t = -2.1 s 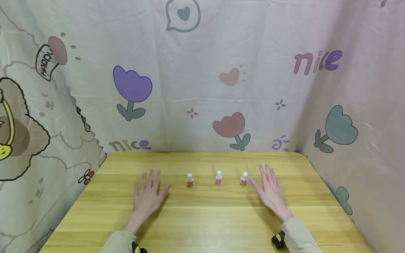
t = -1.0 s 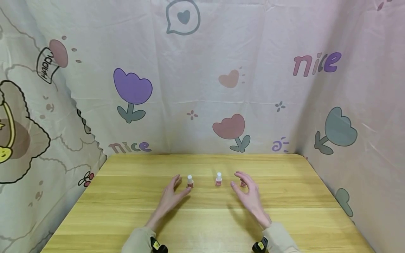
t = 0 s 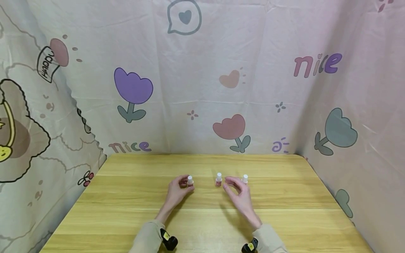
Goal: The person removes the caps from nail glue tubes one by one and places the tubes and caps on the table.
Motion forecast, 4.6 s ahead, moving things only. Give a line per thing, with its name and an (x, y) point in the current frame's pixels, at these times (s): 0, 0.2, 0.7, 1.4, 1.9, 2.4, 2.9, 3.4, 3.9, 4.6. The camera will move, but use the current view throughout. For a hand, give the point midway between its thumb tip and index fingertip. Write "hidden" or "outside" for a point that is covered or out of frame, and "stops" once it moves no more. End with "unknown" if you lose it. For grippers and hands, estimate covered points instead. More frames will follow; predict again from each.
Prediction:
small nail glue bottle with pink label: (190, 183) (190, 184) (192, 185) (197, 189) (201, 192) (205, 195) stops
white nail glue cap with brush: (190, 178) (190, 178) (192, 180) (197, 184) (201, 186) (205, 189) stops
left hand: (188, 185) (188, 185) (190, 188) (195, 193) (199, 197) (203, 199) (205, 200) stops
right hand: (221, 185) (221, 185) (219, 186) (215, 186) (213, 188) (209, 191) (205, 193) (202, 195) stops

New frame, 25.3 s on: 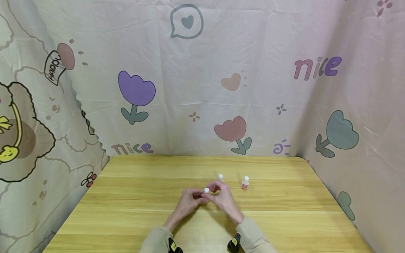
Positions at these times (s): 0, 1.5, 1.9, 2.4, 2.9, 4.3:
white nail glue cap with brush: (206, 190) (208, 188) (209, 187) (210, 186) (211, 185) (218, 181)
right hand: (201, 195) (203, 191) (203, 190) (205, 188) (207, 188) (215, 183)

